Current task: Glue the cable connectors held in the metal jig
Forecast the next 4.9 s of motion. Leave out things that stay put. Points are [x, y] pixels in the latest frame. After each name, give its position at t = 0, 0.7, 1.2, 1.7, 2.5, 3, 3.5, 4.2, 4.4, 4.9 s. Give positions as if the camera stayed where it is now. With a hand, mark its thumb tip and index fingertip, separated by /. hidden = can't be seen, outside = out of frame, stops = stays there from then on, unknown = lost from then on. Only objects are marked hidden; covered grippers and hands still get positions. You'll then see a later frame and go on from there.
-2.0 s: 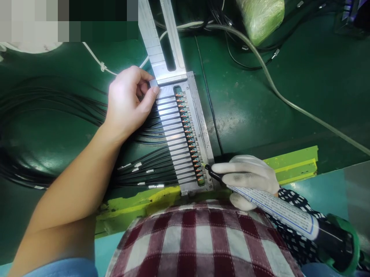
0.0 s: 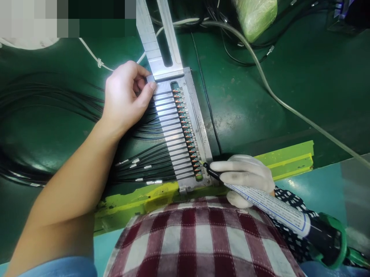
glue syringe dispenser: [275, 208] [277, 210] [274, 206] [276, 217] [279, 218] [279, 218] [276, 215] [277, 223] [277, 221] [279, 224]
right hand: [226, 189]/[221, 181] [227, 187]/[224, 183] [224, 188]/[221, 180] [230, 199]/[224, 189] [229, 196]/[225, 189] [229, 194]/[225, 189] [227, 195]/[224, 186] [230, 200]/[226, 194] [228, 200]/[225, 193] [230, 199]/[227, 196]

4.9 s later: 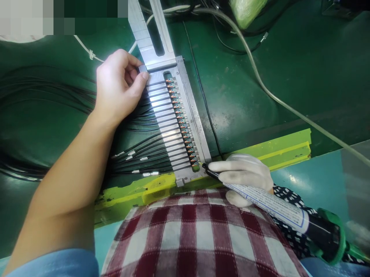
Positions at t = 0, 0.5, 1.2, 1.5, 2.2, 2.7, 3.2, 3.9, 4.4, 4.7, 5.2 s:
glue syringe dispenser: [273, 205] [273, 205] [271, 206] [273, 212] [274, 214] [274, 214] [273, 211] [276, 213] [276, 214] [283, 209] outside
left hand: [152, 79]/[143, 70] [151, 79]/[144, 70] [153, 78]/[142, 69] [155, 77]/[141, 68] [156, 78]/[141, 69] [155, 78]/[141, 69] [155, 77]/[142, 69] [154, 78]/[141, 68] [151, 79]/[142, 69] [146, 76]/[143, 73] [229, 42]/[227, 20]
right hand: [225, 185]/[221, 182] [224, 185]/[221, 181] [223, 189]/[221, 180] [226, 194]/[221, 188] [226, 192]/[222, 188] [226, 192]/[222, 187] [225, 189]/[222, 186] [227, 194]/[222, 187] [227, 196]/[222, 188] [236, 198]/[230, 188] outside

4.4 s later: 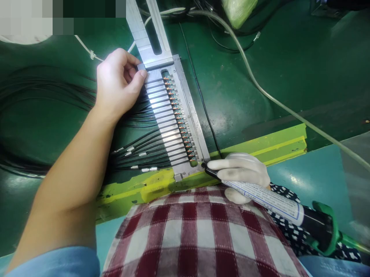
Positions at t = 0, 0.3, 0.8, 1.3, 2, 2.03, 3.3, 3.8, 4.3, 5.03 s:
glue syringe dispenser: [269, 200] [276, 194] outside outside hidden hidden outside outside hidden hidden
tape-wrapped cardboard tube: [239, 12] [239, 12] [239, 12] [236, 23] [192, 136] [192, 137] [222, 117] outside outside outside
hinged metal jig: [174, 118] [174, 118] [174, 118] [174, 118] [174, 118] [174, 118] [174, 118] [174, 118] [149, 119] [186, 127]
left hand: [150, 77]/[140, 68] [144, 74]/[142, 72] [222, 40]/[220, 21] [208, 84]/[240, 61] [152, 169]/[188, 168] [153, 170]/[188, 170] [207, 187]/[223, 151] [146, 106]/[134, 84] [149, 105]/[136, 82] [153, 170]/[159, 163]
right hand: [224, 186]/[219, 179] [232, 187]/[226, 177] outside outside unknown

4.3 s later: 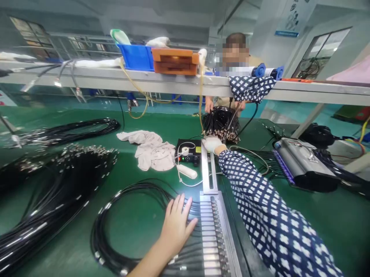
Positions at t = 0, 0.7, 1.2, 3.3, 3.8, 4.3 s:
tape-wrapped cardboard tube: [248, 175] [253, 180] stops
hinged metal jig: [216, 235] [217, 250] [218, 255] outside hidden hidden
looped bundle of black cables: [139, 227] [139, 227] [146, 238] [304, 248] [300, 254] [300, 254]
silver UV curing lamp: [305, 164] [305, 164] [305, 164] [305, 164] [305, 164] [332, 164]
left hand: [194, 216]/[192, 198] outside unknown
right hand: [197, 135]/[198, 132] outside outside outside [314, 152]/[316, 152] [346, 146]/[345, 145]

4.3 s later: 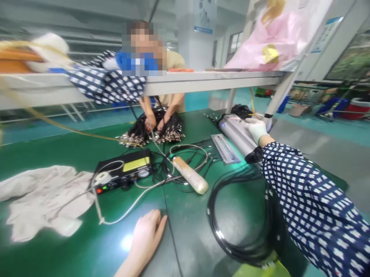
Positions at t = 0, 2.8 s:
silver UV curing lamp: [242, 138] [292, 173]
hinged metal jig: [225, 148] [225, 161]
left hand: [164, 217]/[157, 228] [166, 215]/[164, 220]
right hand: [246, 120]/[247, 120] [224, 161]/[223, 162]

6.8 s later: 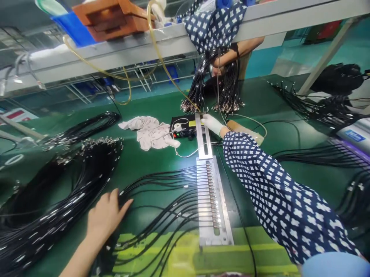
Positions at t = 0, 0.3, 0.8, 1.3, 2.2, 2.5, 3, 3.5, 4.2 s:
bundle of black cables with connectors: [150, 215] [149, 225] [146, 221] [149, 222] [147, 222] [149, 221] [150, 216] [151, 221] [146, 205]
left hand: [135, 195]/[125, 184] [165, 185]/[165, 172] [166, 186]/[162, 183] [171, 176]/[162, 182] [163, 215]/[156, 222] [156, 217]/[149, 226] [168, 241]/[165, 203] [169, 241]/[164, 237] [166, 210]/[155, 224]
right hand: [197, 120]/[199, 117] [207, 155]/[200, 147] [218, 179]/[213, 170] [218, 179]/[215, 165] [217, 179]/[215, 166] [217, 179]/[214, 166] [217, 178]/[213, 167] stops

